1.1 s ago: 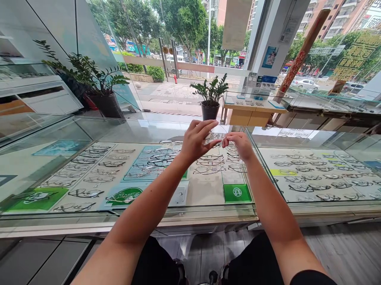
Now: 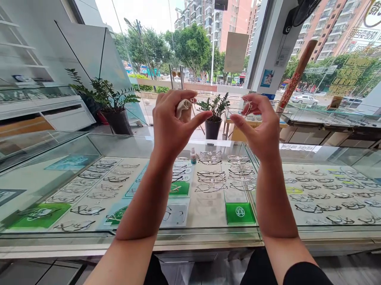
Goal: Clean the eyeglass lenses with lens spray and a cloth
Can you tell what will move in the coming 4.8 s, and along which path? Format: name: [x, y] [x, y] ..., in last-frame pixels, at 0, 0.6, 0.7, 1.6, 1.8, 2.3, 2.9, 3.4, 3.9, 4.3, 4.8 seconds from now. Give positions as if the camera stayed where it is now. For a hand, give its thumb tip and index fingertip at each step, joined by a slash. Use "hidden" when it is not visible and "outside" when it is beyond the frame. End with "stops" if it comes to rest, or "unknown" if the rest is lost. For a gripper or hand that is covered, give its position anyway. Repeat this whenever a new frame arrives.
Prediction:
beige cleaning cloth: [184, 109] [179, 114] [181, 116] [185, 121] [185, 121] [186, 122] [180, 122] stops
thin light metal-framed eyeglasses: [221, 109] [216, 110] [217, 111] [219, 114] [218, 115] [218, 116] [215, 121] stops
left hand: [214, 114]/[196, 96] [208, 120]/[193, 101] [209, 120]/[196, 100] [218, 124]/[203, 110] [219, 126]/[203, 110] [220, 126]/[206, 111] [206, 129]/[197, 114] stops
right hand: [231, 117]/[240, 98] [230, 123]/[236, 105] [231, 122]/[238, 106] [236, 125]/[239, 111] [236, 126]/[238, 112] [235, 126]/[235, 114] [232, 128]/[231, 115] stops

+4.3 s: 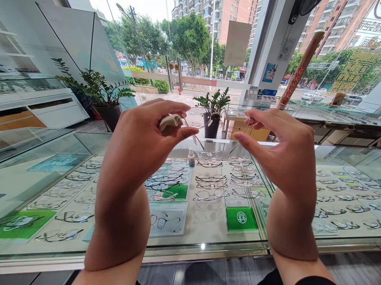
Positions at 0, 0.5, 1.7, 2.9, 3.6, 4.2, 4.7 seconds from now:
beige cleaning cloth: [170, 123] [170, 122] [174, 124] [174, 119] [174, 121] [178, 122] [184, 121]
thin light metal-framed eyeglasses: [215, 121] [216, 121] [218, 120] [220, 94] [220, 94] [227, 101] [226, 103]
left hand: [205, 134]/[198, 114] [207, 132]/[196, 112] [215, 135]/[200, 108] [222, 133]/[179, 79] [212, 121]/[180, 71] [226, 140]/[190, 85] [215, 112]/[195, 82]
right hand: [234, 133]/[237, 117] [237, 131]/[237, 115] [239, 131]/[237, 113] [250, 119]/[254, 82] [271, 108]/[260, 93] [267, 115]/[262, 80] [269, 108]/[265, 98]

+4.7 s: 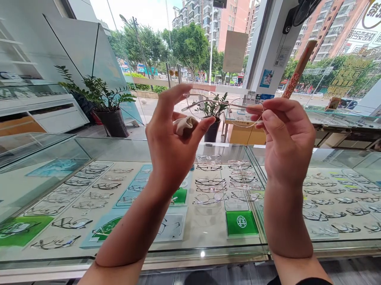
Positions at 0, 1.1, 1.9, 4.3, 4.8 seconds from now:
beige cleaning cloth: [185, 126] [189, 130] [190, 133] hidden hidden
thin light metal-framed eyeglasses: [224, 109] [227, 120] [223, 115] hidden hidden
left hand: [214, 118]/[196, 90] [226, 133]/[210, 103] [219, 126]/[213, 125] unknown
right hand: [264, 114]/[260, 104] [253, 119]/[249, 116] [237, 124]/[233, 129] [208, 153]/[227, 169] [208, 154]/[227, 169]

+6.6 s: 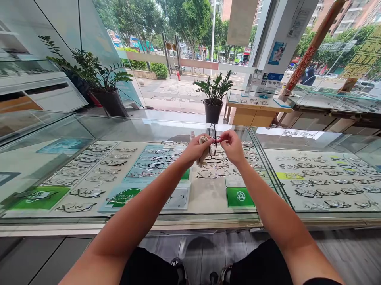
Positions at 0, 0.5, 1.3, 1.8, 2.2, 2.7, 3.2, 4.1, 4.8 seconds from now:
beige cleaning cloth: [202, 150] [202, 150] [201, 151] [200, 150] [200, 150] [201, 145] [201, 141] [202, 141] [200, 138]
right hand: [221, 142]/[222, 139] [220, 143]/[219, 142] [213, 142]/[216, 142] [215, 143]/[217, 144] [215, 143]/[217, 143] [216, 142]/[218, 143] [232, 131]/[231, 132] [217, 138]/[220, 131] [224, 146]/[219, 134]

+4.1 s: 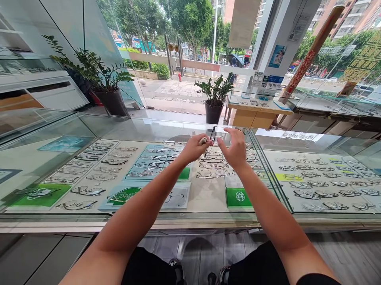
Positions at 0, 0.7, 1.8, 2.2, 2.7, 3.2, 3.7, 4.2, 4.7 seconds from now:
beige cleaning cloth: [202, 142] [200, 139] [202, 146] [200, 150] [203, 154] [204, 155] [200, 156] [197, 153] [194, 150]
black round-framed eyeglasses: [212, 139] [210, 139] [214, 138] [223, 136] [222, 136] [221, 137] [213, 143] [212, 143] [217, 139]
right hand: [217, 138]/[220, 131] [223, 147]/[219, 135] [208, 144]/[209, 145] [219, 134]/[214, 142] [221, 135]/[214, 142] [219, 136]/[213, 144] [210, 146]/[211, 154] [210, 148]/[210, 155] [214, 142]/[212, 148]

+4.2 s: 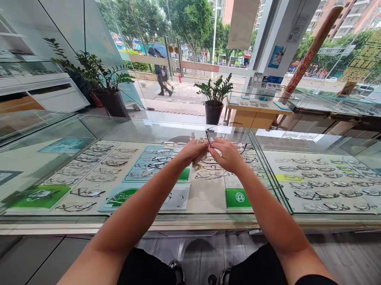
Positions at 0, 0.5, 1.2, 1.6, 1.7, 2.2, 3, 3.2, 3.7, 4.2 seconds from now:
beige cleaning cloth: [196, 154] [193, 150] [176, 150] [168, 150] [168, 149] [198, 150] [192, 158] [193, 157] [194, 157] hidden
black round-framed eyeglasses: [211, 143] [216, 139] [225, 136] [225, 137] [225, 137] [226, 135] [217, 142] [214, 144] [215, 144] [221, 138]
small lens spray bottle: [193, 137] [193, 137] [193, 137] [192, 141] [193, 141] [190, 131] hidden [193, 144] [197, 145] [202, 148]
right hand: [209, 149]/[209, 155] [214, 142]/[211, 149] [223, 136]/[218, 142] [222, 136]/[218, 142] [222, 136]/[218, 142] [223, 136]/[218, 142] [215, 140]/[211, 149] [212, 142]/[208, 151] [213, 141]/[208, 149] [220, 134]/[215, 142]

